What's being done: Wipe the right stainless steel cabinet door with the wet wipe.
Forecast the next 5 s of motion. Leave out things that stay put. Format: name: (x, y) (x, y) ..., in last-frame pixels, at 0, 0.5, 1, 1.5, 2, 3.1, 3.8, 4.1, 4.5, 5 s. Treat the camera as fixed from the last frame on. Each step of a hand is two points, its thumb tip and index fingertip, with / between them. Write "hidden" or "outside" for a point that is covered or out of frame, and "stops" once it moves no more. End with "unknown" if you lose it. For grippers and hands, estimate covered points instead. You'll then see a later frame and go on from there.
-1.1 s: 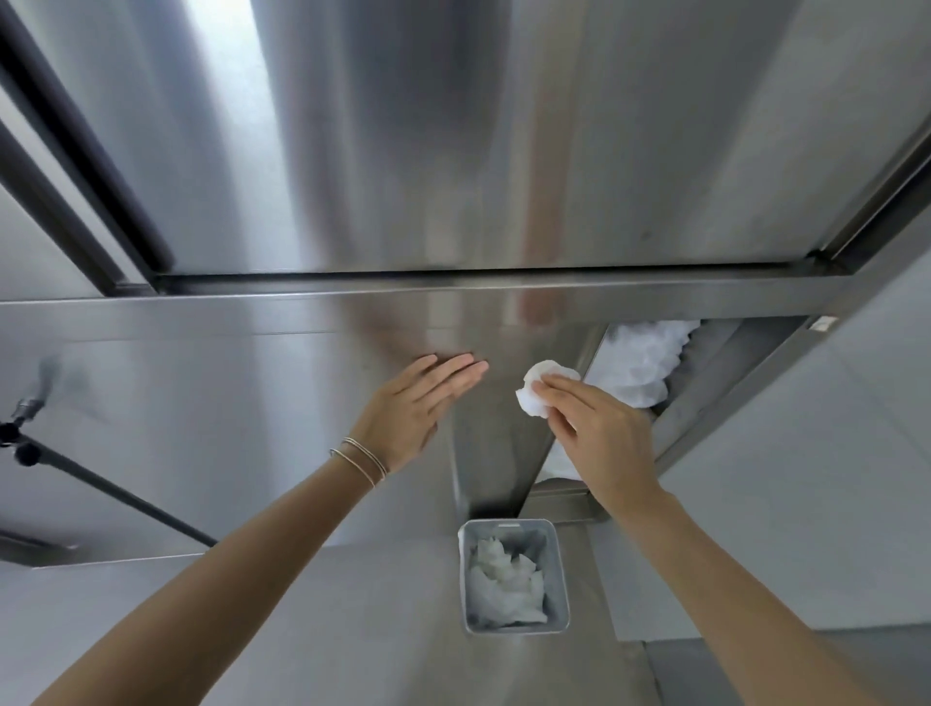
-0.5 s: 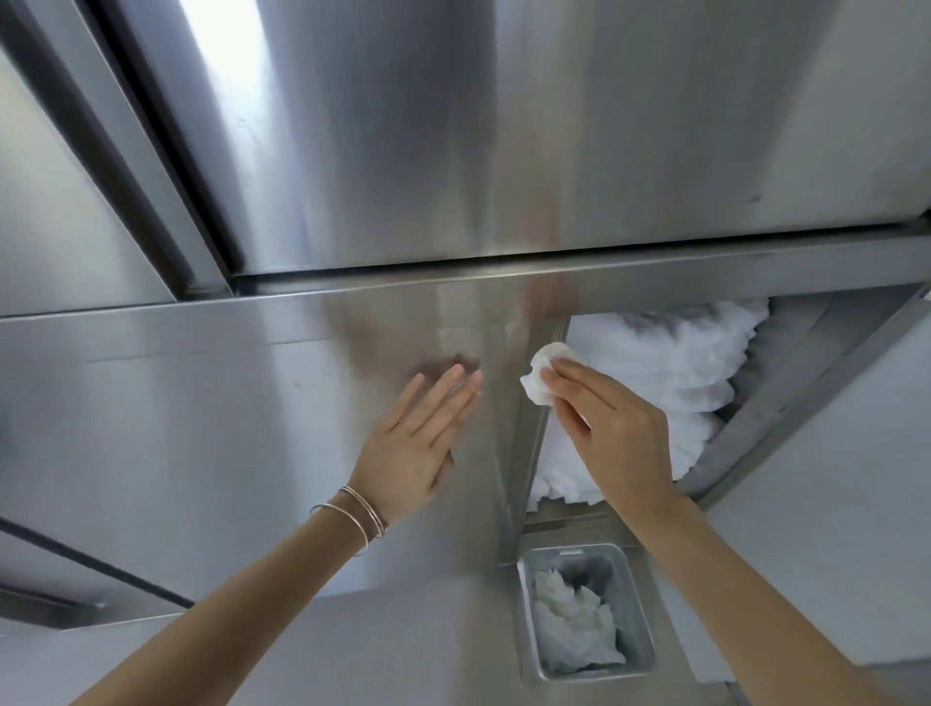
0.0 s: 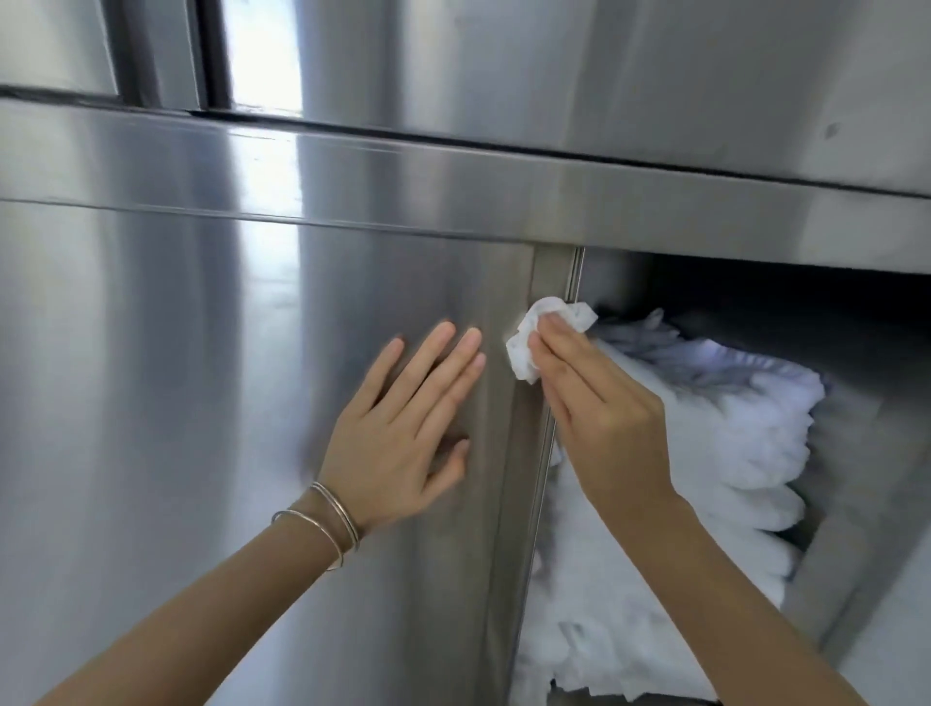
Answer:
white wet wipe: (545, 335) (556, 286) (543, 351) (501, 388) (493, 319) (474, 562) (453, 678) (452, 681) (456, 670) outside
stainless steel sliding cabinet door: (247, 466) (261, 562) stops
left hand: (463, 421)/(474, 341) (468, 424)/(472, 342) (470, 425)/(472, 338) (422, 436)/(437, 343) (381, 463)/(397, 376) (400, 606)/(415, 547) outside/(405, 659) outside/(408, 669) outside/(410, 667) outside/(409, 670)
right hand: (550, 364)/(542, 335) (555, 307)/(539, 284) (549, 364)/(536, 344) (469, 441)/(494, 377) (443, 371)/(496, 297) (460, 594)/(463, 549) outside/(448, 667) (449, 702)/(453, 665) (455, 675)/(455, 669) outside/(451, 705)

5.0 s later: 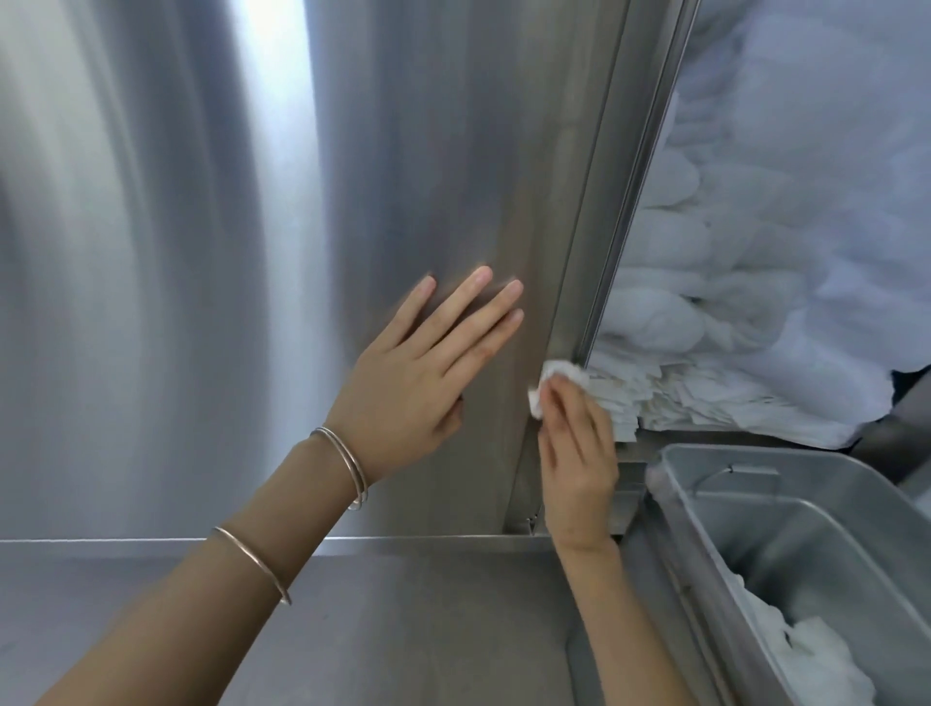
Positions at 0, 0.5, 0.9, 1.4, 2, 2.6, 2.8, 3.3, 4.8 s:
white wet wipe: (556, 386) (528, 479) (511, 530) (733, 460) (902, 401) outside outside outside hidden
stainless steel sliding cabinet door: (298, 247) (298, 247) (298, 247) (324, 227) (449, 154) (560, 118) (583, 123) (647, 135) outside
left hand: (442, 377)/(509, 296) (445, 404)/(509, 294) (445, 400)/(509, 290) (467, 409)/(544, 295) (567, 272)/(661, 199) (775, 252)/(870, 203) (759, 256)/(854, 176) (770, 258)/(897, 188) unknown
right hand: (545, 408)/(551, 381) (528, 486)/(530, 480) (507, 547)/(507, 543) (724, 488)/(738, 475) (887, 433)/(901, 400) outside outside outside unknown

